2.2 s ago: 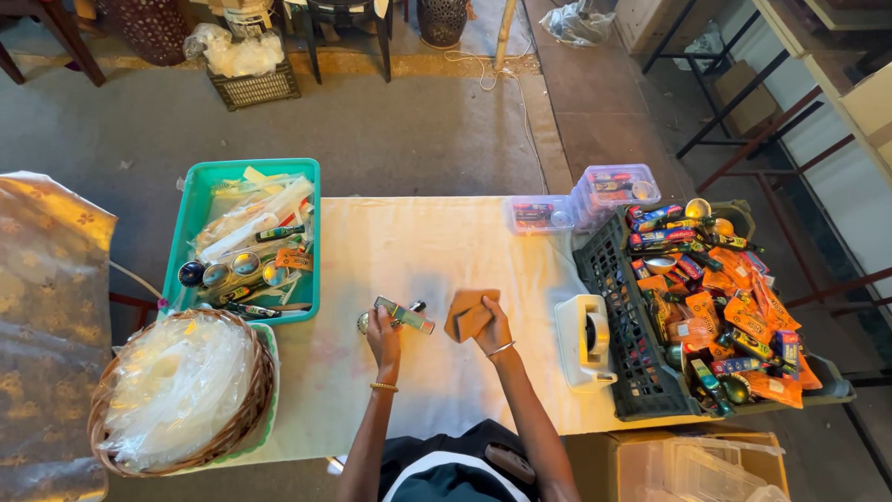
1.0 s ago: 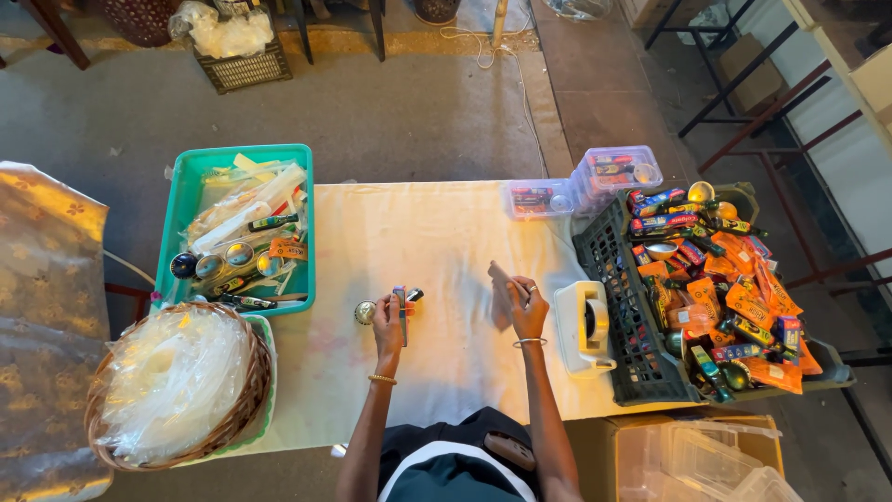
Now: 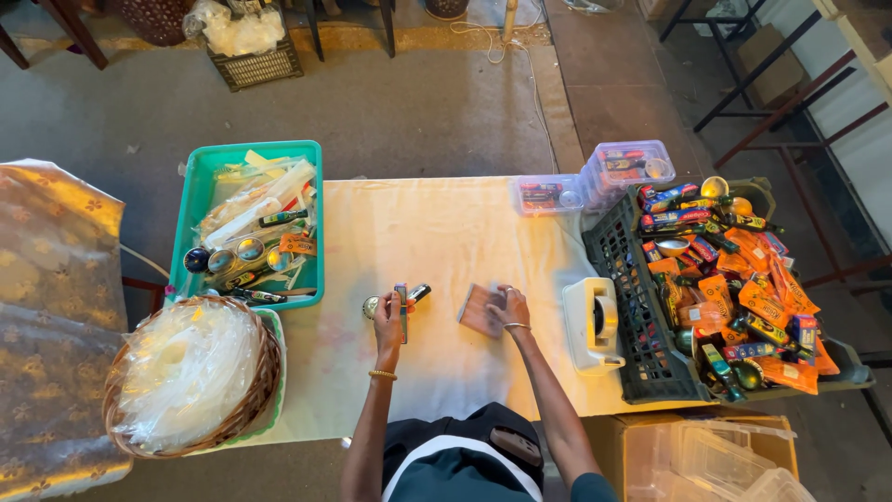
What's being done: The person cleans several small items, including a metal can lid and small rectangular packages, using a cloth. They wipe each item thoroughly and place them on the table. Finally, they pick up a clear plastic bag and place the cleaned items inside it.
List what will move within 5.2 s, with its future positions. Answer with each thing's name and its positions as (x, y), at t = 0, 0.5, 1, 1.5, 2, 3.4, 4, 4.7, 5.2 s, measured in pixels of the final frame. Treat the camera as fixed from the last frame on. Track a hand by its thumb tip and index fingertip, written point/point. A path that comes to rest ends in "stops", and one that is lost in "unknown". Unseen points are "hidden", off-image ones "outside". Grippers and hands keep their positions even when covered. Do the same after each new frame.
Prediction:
brown cloth: (482, 310) (453, 288) (431, 308) (424, 308) (417, 307) (441, 277) (449, 276) (436, 290) (442, 290)
small red and blue rectangular package: (401, 314) (429, 312) (420, 305) (408, 302) (397, 299) (418, 275) (426, 257) (430, 297) (427, 295)
left hand: (395, 293)/(400, 293) (416, 302)/(409, 296) (430, 301)/(427, 293) (424, 271)/(416, 273) (405, 286)/(407, 286) (412, 262)/(408, 269) (427, 268)/(441, 274) (429, 286)/(426, 307) (421, 279)/(421, 297)
right hand: (488, 302)/(498, 289) (450, 303)/(456, 295) (425, 318)/(438, 284) (425, 293)/(434, 274) (404, 319)/(408, 319) (418, 290)/(436, 262) (434, 274)/(456, 262) (440, 296)/(440, 275) (435, 293)/(442, 288)

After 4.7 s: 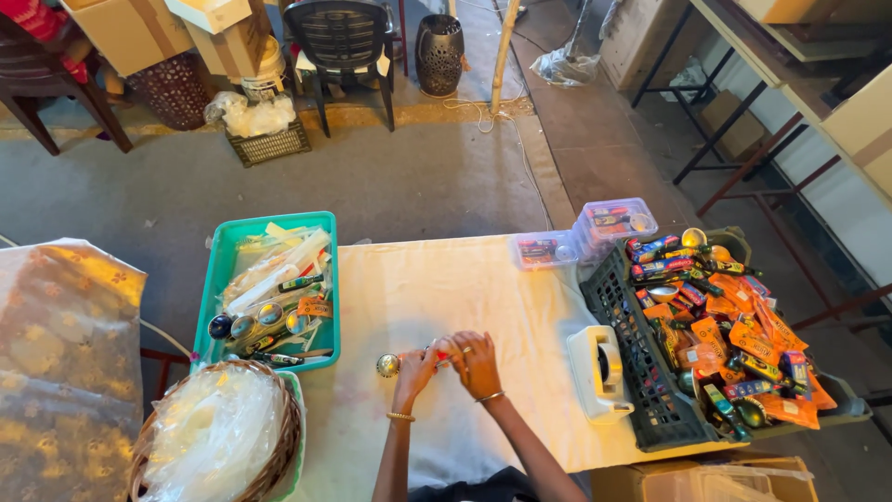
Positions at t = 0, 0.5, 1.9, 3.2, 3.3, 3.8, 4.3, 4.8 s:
brown cloth: (445, 347) (450, 347) (453, 353) (488, 348) (492, 341) (479, 341) (499, 339) (480, 333)
small red and blue rectangular package: (438, 354) (435, 352) (435, 350) (432, 330) (419, 321) (475, 345) (481, 360) (478, 339)
left hand: (436, 343)/(434, 364) (429, 337)/(429, 354) (442, 341)/(436, 349) (421, 343)/(426, 345) (413, 338)/(420, 339) (478, 363)/(470, 354) (468, 368)/(469, 379) (474, 354)/(461, 352)
right hand: (448, 354)/(448, 333) (444, 351)/(449, 345) (452, 365)/(454, 347) (509, 320)/(485, 329) (529, 326)/(496, 316) (467, 334)/(465, 327) (504, 317)/(503, 333) (508, 321)/(489, 319)

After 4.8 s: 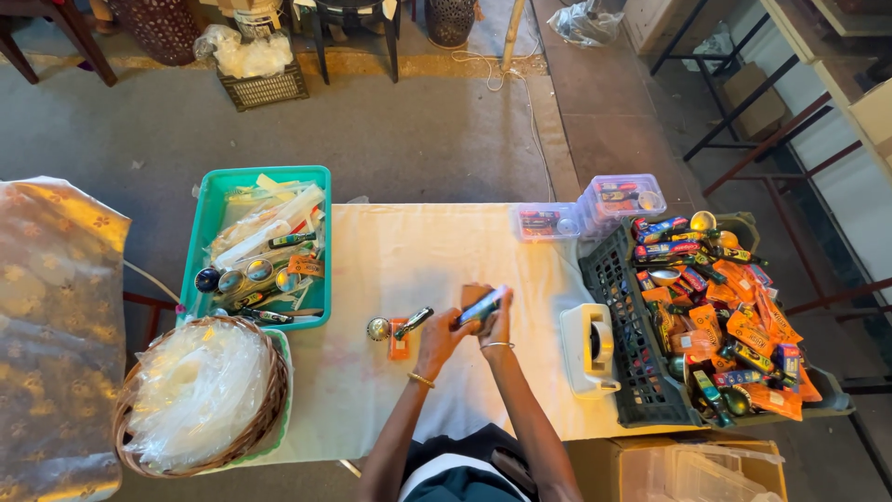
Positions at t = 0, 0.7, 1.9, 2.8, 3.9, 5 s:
brown cloth: (481, 303) (506, 312) (483, 323) (479, 317) (450, 334) (532, 321)
small red and blue rectangular package: (478, 308) (482, 329) (483, 316) (451, 315) (438, 325) (421, 331)
left hand: (474, 323)/(460, 320) (467, 329)/(469, 350) (463, 328)/(463, 337) (446, 319)/(436, 308) (447, 323)/(441, 328) (405, 337)/(398, 338)
right hand: (510, 292)/(491, 289) (509, 291)/(509, 306) (486, 293)/(486, 301) (468, 310)/(476, 308) (433, 349)/(451, 329) (530, 327)/(562, 329)

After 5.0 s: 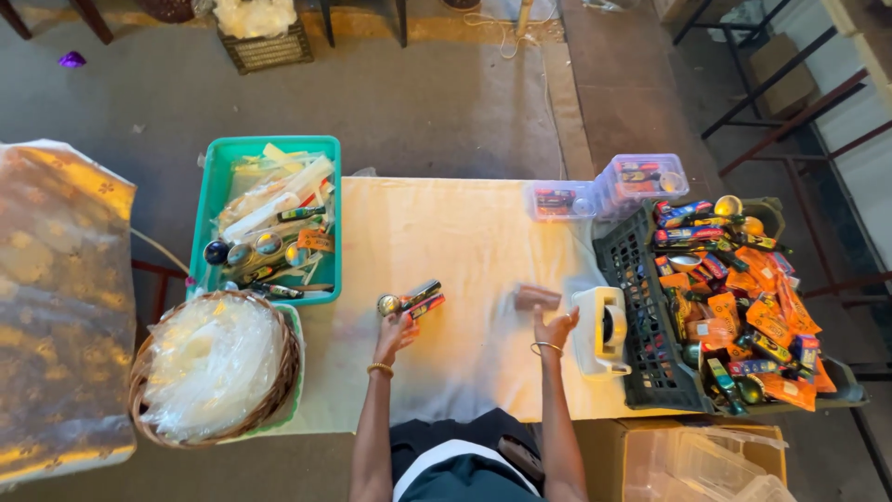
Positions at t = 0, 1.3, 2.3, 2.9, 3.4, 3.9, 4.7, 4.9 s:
clear plastic bag: hidden hidden (294, 326) (423, 276) (443, 277) (440, 278) (474, 313) (484, 321)
left hand: (407, 311)/(400, 311) (225, 336)/(201, 326) (272, 341)/(247, 320) (305, 298)/(277, 281) (425, 288)/(428, 287) (409, 293)/(412, 293) (469, 337)/(466, 339) (464, 341)/(459, 343)
right hand: (534, 303)/(567, 307) (378, 323)/(385, 296) (332, 321)/(333, 316) (468, 281)/(475, 278) (477, 297)/(475, 292) (469, 305)/(467, 305) (480, 316)/(484, 307) (457, 341)/(462, 316)

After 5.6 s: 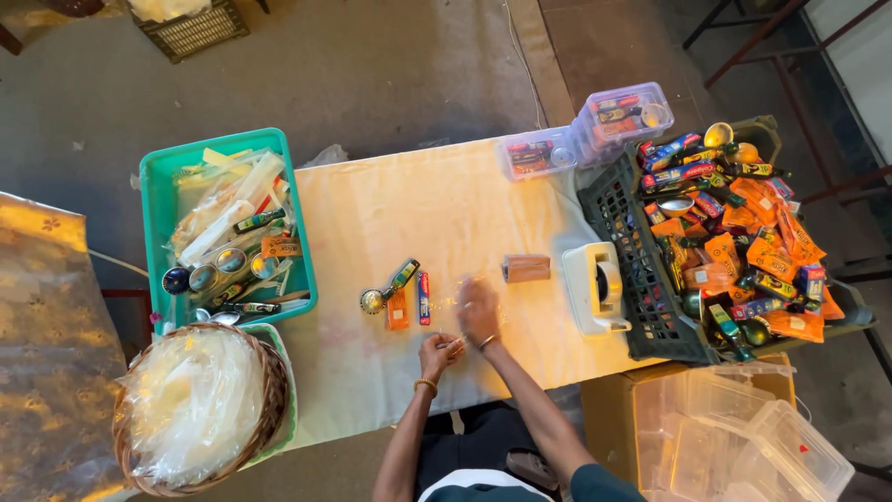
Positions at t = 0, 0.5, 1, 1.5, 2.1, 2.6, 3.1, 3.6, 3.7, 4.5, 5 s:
clear plastic bag: (463, 312) (464, 315) (463, 317) (457, 306) (435, 336) (432, 313) (438, 287) (420, 291) (422, 294) (431, 315) (432, 311)
left hand: (459, 339)/(455, 340) (458, 340)/(455, 340) (454, 340)/(450, 340) (445, 329)/(448, 325) (413, 305)/(411, 297) (399, 293)/(399, 287) (402, 295)/(406, 293) (384, 286)/(397, 281) (388, 286)/(402, 281) (404, 281)/(412, 280) (400, 277)/(406, 275)
right hand: (465, 303)/(474, 279) (458, 315)/(463, 288) (474, 322)/(469, 300) (465, 314)/(469, 272) (445, 310)/(442, 310) (448, 306)/(448, 303) (471, 286)/(476, 283) (472, 288)/(449, 284) (466, 296)/(444, 288) (444, 302)/(414, 296) (449, 309)/(418, 293)

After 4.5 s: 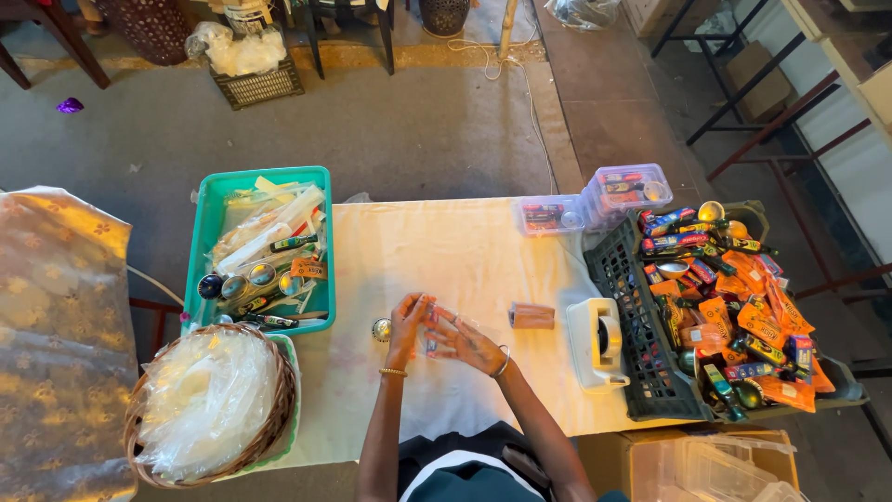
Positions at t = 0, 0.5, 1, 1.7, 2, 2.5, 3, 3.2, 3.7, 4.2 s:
small red and blue rectangular package: (431, 336) (431, 336) (431, 336) (433, 330) (434, 327) (436, 322) (465, 315) (475, 315) (448, 310) (455, 304)
clear plastic bag: (446, 330) (446, 328) (447, 326) (451, 332) (425, 314) (358, 333) (379, 333) (399, 328) (423, 314) (444, 307)
left hand: (424, 298)/(431, 298) (420, 295)/(425, 294) (416, 292)/(423, 295) (425, 304)/(468, 299) (400, 300)/(434, 287) (327, 327)/(338, 309) (342, 328)/(365, 311) (360, 320)/(382, 308) (394, 306)/(414, 292) (430, 310)/(429, 288)
right hand: (460, 316)/(432, 310) (465, 321)/(436, 308) (461, 312)/(431, 307) (435, 337)/(436, 301) (424, 350)/(416, 324) (425, 361)/(421, 349) (464, 329)/(463, 318) (491, 319)/(492, 307) (460, 323)/(467, 313) (461, 319)/(481, 305)

